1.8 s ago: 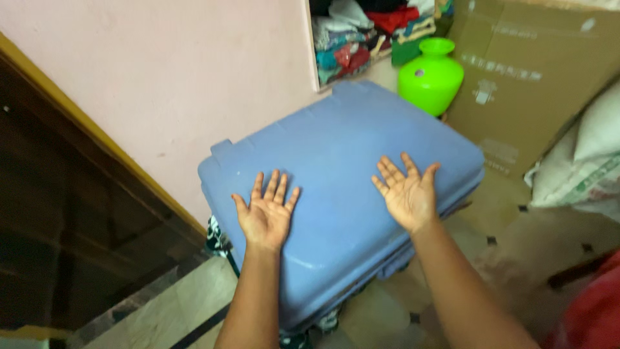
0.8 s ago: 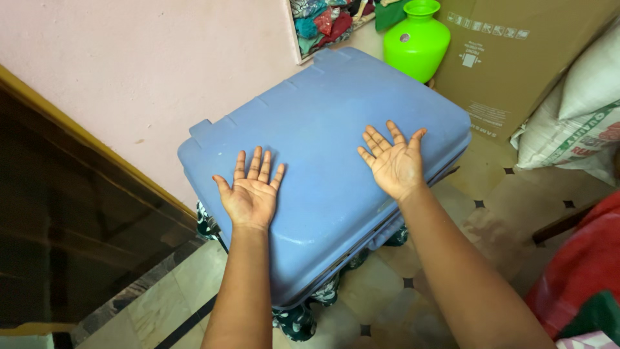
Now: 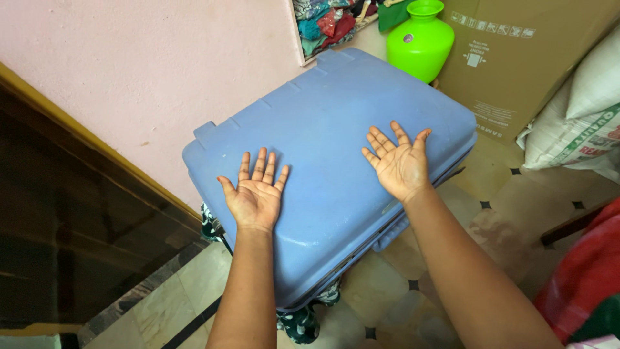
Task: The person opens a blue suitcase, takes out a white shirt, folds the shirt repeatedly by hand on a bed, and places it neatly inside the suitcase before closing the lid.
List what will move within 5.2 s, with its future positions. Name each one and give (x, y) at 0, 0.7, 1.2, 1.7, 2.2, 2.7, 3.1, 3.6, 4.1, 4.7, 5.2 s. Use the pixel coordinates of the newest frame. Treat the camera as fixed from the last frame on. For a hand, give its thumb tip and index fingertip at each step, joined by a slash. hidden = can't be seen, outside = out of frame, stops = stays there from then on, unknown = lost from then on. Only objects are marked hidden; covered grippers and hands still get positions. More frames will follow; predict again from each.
blue hard-shell suitcase: (326, 163) (326, 163) (326, 163) (325, 153) (328, 155) (317, 137) (289, 118) (270, 101) (289, 82) (269, 75) (232, 78)
left hand: (217, 176)/(248, 151) (363, 242)/(358, 194) (354, 225)/(365, 195) (355, 215)/(364, 188) (340, 209)/(352, 170) (299, 178)/(305, 94) (259, 172)/(255, 59) (242, 88)/(187, 26) (208, 40)/outside (120, 1)/outside (86, 18)/outside
right hand: (430, 129)/(390, 121) (396, 156)/(399, 146) (400, 180)/(424, 166) (401, 188)/(435, 172) (402, 177)/(436, 158) (370, 159)/(391, 116) (326, 168)/(350, 106) (321, 168)/(325, 113) (328, 177)/(310, 135) (323, 173)/(314, 154) (312, 168)/(303, 154)

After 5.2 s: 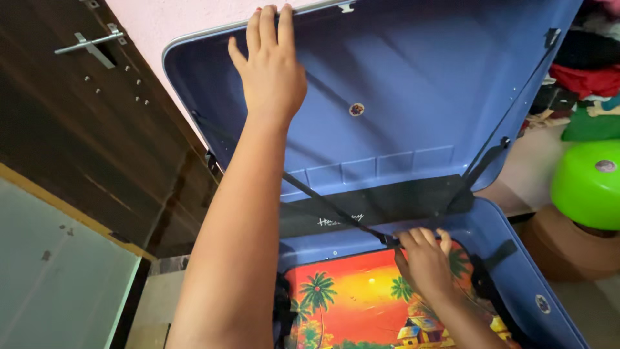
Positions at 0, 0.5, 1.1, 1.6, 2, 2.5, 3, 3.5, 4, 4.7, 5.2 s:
blue hard-shell suitcase: (368, 141) (346, 127) (339, 129) (341, 132) (360, 158) stops
left hand: (287, 62)/(283, 5) (272, 39)/outside (265, 54)/outside (265, 63)/(252, 22) (302, 123)/(291, 90) (320, 217)/(309, 189) (335, 253)/(324, 226) (350, 313)/(337, 283) (338, 324)/(323, 309) (334, 316)/(322, 300) (331, 318)/(330, 316)
right hand: (398, 253)/(397, 235) (394, 258)/(393, 243) (403, 268)/(403, 254) (425, 299)/(426, 290) (431, 285)/(436, 268) (432, 261)/(435, 220) (441, 257)/(448, 214) (443, 299)/(447, 258) (481, 303)/(494, 276) (508, 294)/(505, 269) (516, 276)/(524, 275)

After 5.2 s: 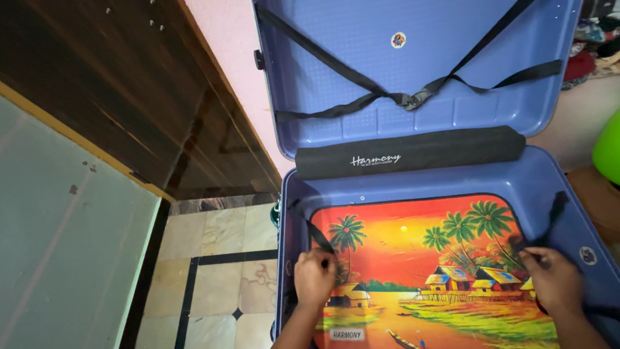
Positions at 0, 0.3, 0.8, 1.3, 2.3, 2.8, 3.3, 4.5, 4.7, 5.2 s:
left hand: (331, 260)/(330, 259) (315, 280)/(308, 268) (326, 264)/(302, 244) (352, 285)/(338, 253) (295, 264)/(307, 243) (301, 257)/(298, 242) (315, 287)/(312, 276) (376, 239)/(387, 241) (395, 222)/(411, 226) (568, 323)/(601, 342)
right hand: (523, 255)/(530, 256) (522, 270)/(530, 264) (472, 271)/(485, 244) (485, 285)/(495, 256) (544, 250)/(554, 243) (545, 254)/(555, 249) (503, 276)/(507, 258) outside outside unknown

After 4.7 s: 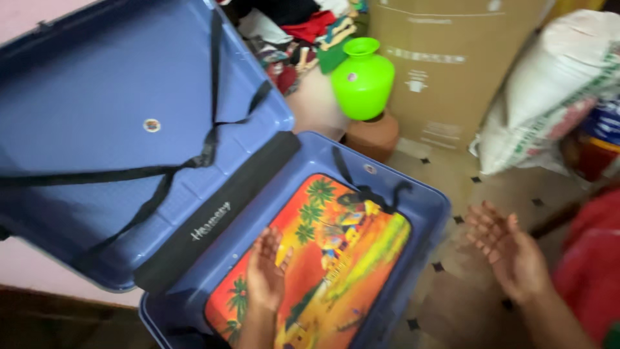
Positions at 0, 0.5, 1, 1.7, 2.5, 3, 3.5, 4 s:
left hand: (257, 243)/(269, 231) (362, 190)/(380, 180) (542, 220)/(562, 220) outside outside outside outside outside
right hand: (516, 216)/(484, 207) outside unknown

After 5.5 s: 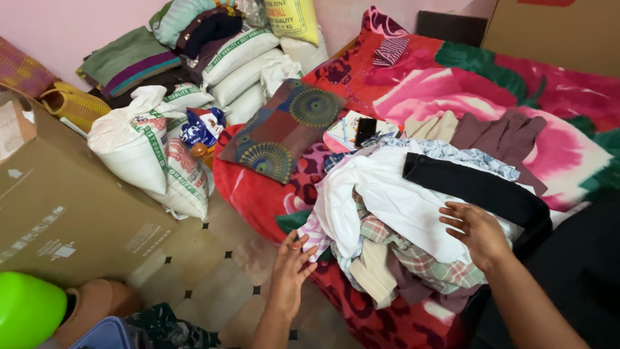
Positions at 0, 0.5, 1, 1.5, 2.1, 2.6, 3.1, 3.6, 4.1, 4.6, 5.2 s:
white shirt: (407, 206) (407, 206) (407, 206) (407, 206) (410, 222) (411, 231) (450, 297) (453, 296) (482, 288) (497, 294) (523, 289)
black trousers: (572, 281) (572, 250) (546, 201) outside stops
left hand: (293, 245)/(294, 233) (337, 227)/(335, 217) (339, 237)/(336, 232) (333, 226)/(335, 218) (347, 233)/(335, 222) (347, 235)/(345, 227) (436, 252)/(437, 238) (462, 237)/(476, 235) (395, 214)/(391, 218) (473, 241)/(483, 221) (473, 210)/(481, 205)
right hand: (462, 208)/(448, 205) (426, 182)/(443, 159) (539, 172)/(539, 167) (417, 217)/(426, 184) (417, 246)/(422, 236) (470, 251)/(479, 242) (556, 339)/(575, 319) (549, 283)/(557, 276) outside (583, 273)/(582, 254) outside

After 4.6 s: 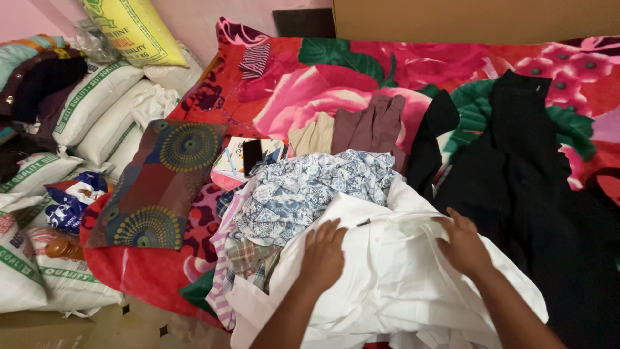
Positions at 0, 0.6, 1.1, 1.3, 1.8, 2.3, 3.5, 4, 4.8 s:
white shirt: (397, 271) (411, 264) (430, 278) (431, 270) (424, 270) (422, 276) (421, 302) (404, 306) (387, 191)
left hand: (342, 254)/(344, 231) (326, 230)/(331, 222) (389, 289)/(395, 285) (399, 272)/(407, 260) (397, 241)/(401, 218) (395, 231)/(409, 213) (425, 216)/(416, 207) (390, 266)/(404, 253) (381, 85)/(379, 55)
right hand: (441, 240)/(436, 223) (531, 214)/(528, 212) (492, 241)/(483, 230) (474, 214)/(464, 207) (464, 216)/(463, 205) (470, 210)/(469, 202) (424, 241)/(432, 196) (429, 275)/(430, 225) (412, 282)/(423, 274)

